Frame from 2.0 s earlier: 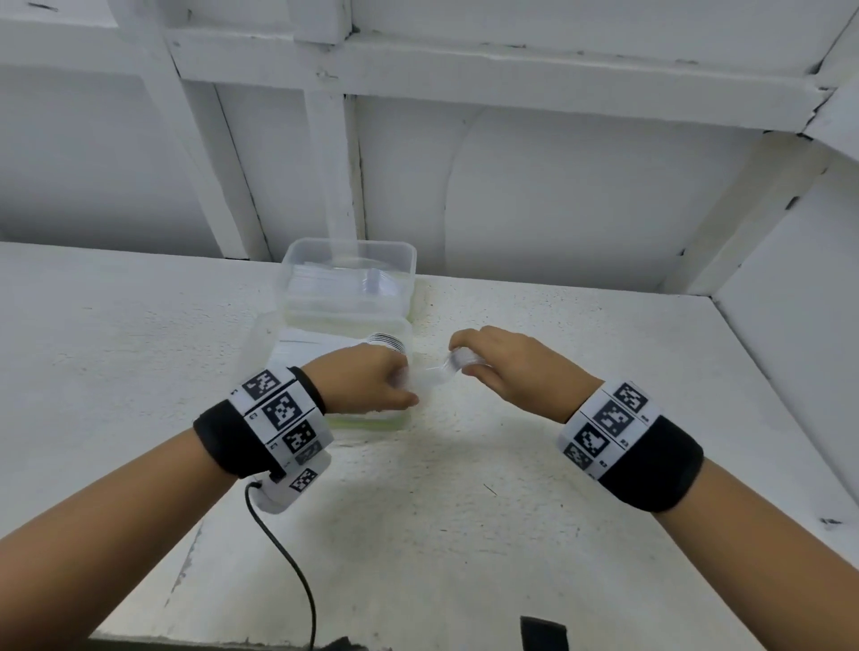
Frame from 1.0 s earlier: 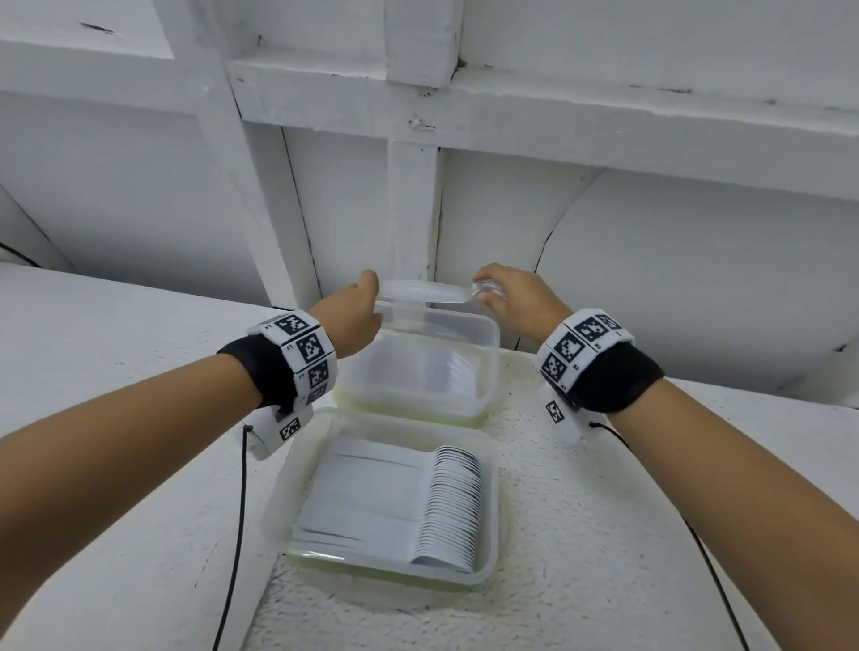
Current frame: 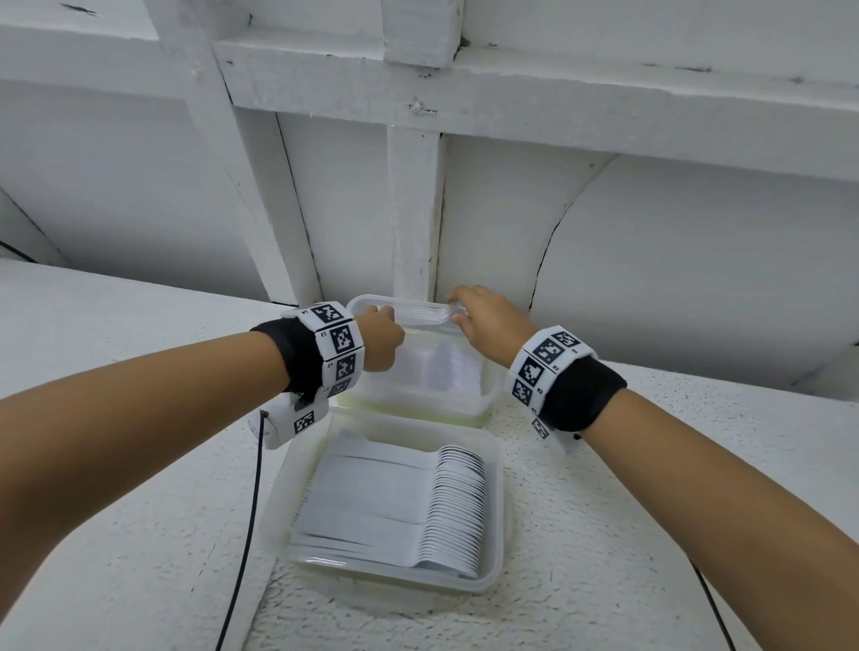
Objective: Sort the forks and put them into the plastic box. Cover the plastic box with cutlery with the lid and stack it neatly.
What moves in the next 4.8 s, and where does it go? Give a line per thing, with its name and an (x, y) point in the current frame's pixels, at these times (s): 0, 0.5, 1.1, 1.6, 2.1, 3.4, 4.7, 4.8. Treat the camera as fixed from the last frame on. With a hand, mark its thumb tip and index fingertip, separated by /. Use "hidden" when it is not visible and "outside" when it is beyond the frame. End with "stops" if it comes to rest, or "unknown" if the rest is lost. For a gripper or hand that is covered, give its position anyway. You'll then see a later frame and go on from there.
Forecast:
bunch of white plastic forks: (423, 315) (419, 331) (417, 327) (391, 331) (393, 331) hidden hidden hidden
clear plastic box of spoons: (392, 502) (392, 502) (392, 502) (392, 502) (392, 502) outside outside outside
clear green-rimmed lid: (389, 548) (389, 548) (389, 548) (389, 548) (389, 548) (389, 548) (462, 560) (484, 572)
left hand: (379, 344)/(389, 340) (388, 333)/(393, 341) (386, 325)/(394, 324) (341, 340)/(337, 324) (344, 329)/(336, 331) (558, 517)/(550, 522) (434, 581)/(459, 548) (475, 573)/(492, 532)
right hand: (454, 311)/(449, 298) (448, 326)/(435, 321) (447, 327)/(444, 334) (448, 330)/(426, 330) (433, 324)/(442, 347) (803, 597)/(794, 548) (531, 620)/(528, 559) (577, 632)/(580, 628)

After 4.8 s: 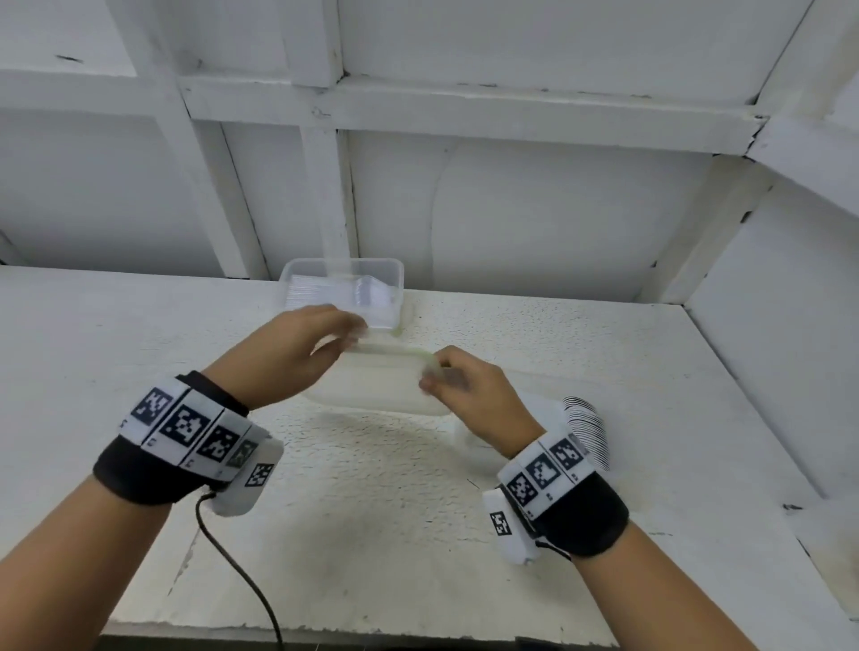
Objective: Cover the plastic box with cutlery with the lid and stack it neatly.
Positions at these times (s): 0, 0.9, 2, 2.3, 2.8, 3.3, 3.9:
clear green-rimmed lid: (376, 377) (545, 415) (540, 420) stops
left hand: (353, 337)/(365, 325) (466, 379)/(459, 369) (462, 390)/(460, 375) (464, 384)/(461, 378) (464, 384)/(460, 369) (463, 386)/(447, 396) (468, 393)/(457, 374)
right hand: (419, 377)/(423, 378) (627, 392)/(627, 382) (619, 401)/(611, 392) (616, 402)/(612, 395) (616, 405)/(609, 397) (616, 406)/(624, 435) (614, 411)/(621, 421)

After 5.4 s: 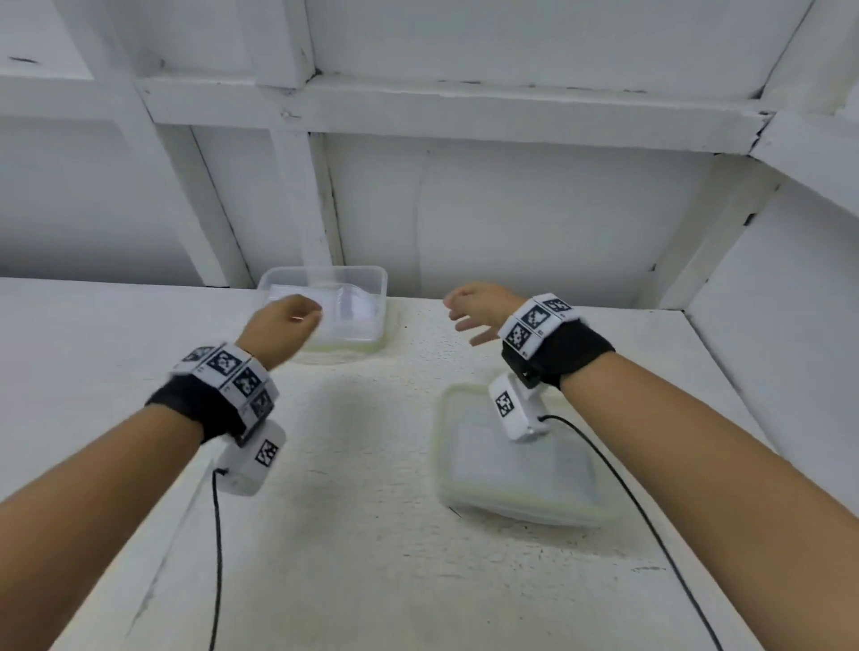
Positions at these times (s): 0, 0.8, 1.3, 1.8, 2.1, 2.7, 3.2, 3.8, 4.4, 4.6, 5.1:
clear plastic box of forks: (326, 306) (312, 307) (320, 410) (334, 435) stops
clear green-rimmed lid: (336, 342) (336, 342) (336, 342) (336, 342) (336, 342) (311, 304) (315, 316) (319, 395) (318, 409) stops
left hand: (319, 311)/(321, 309) (236, 316)/(240, 310) (219, 424)/(224, 416) (226, 357)/(222, 372) (242, 325)/(240, 332) (239, 321)/(240, 315) (225, 325)/(225, 313) (244, 389)/(244, 360) (245, 393)/(245, 371) (245, 395)/(248, 375) (245, 380)/(249, 377)
right hand: (444, 302)/(443, 305) (376, 309)/(374, 301) (394, 403)/(400, 386) (399, 333)/(405, 334) (389, 306)/(411, 309) (384, 298)/(383, 299) (415, 304)/(415, 308) (386, 405)/(410, 362) (393, 414)/(404, 370) (395, 417)/(410, 374) (401, 406)/(416, 381)

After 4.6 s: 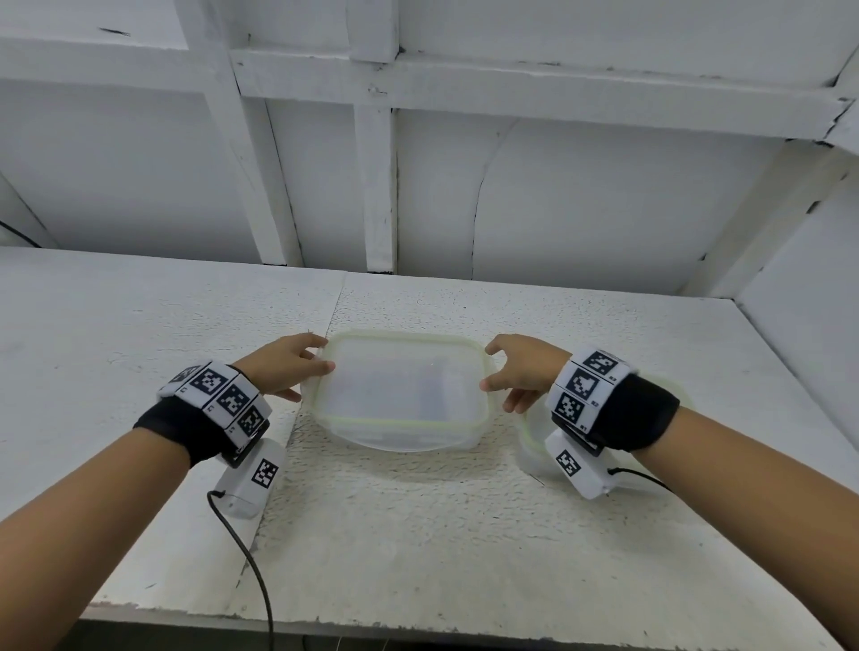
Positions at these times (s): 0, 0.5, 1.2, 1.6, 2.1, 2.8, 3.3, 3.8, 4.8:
clear plastic box of forks: (403, 409) (403, 409) (403, 409) (403, 409) (403, 409) (404, 402) (398, 295) (394, 290) (410, 285)
clear plastic box of spoons: (584, 442) (584, 442) (584, 442) (584, 442) (584, 442) (584, 442) (584, 442) (584, 442) (599, 432)
clear green-rimmed lid: (403, 380) (402, 381) (405, 381) (412, 382) (413, 381) (406, 379) (399, 271) (394, 269) (411, 267)
left hand: (332, 362)/(327, 344) (330, 347)/(329, 346) (328, 357)/(326, 370) (404, 431)/(405, 368) (405, 431)/(406, 364) (335, 368)/(326, 392) (333, 281)/(336, 282) (334, 275)/(328, 276) (525, 386)/(521, 387)
right hand: (480, 386)/(486, 347) (484, 376)/(492, 354) (474, 381)/(485, 377) (439, 336)/(453, 335) (420, 348)/(430, 338) (468, 377)/(483, 371) (445, 282)/(453, 281) (437, 278)/(448, 278) (678, 416)/(673, 403)

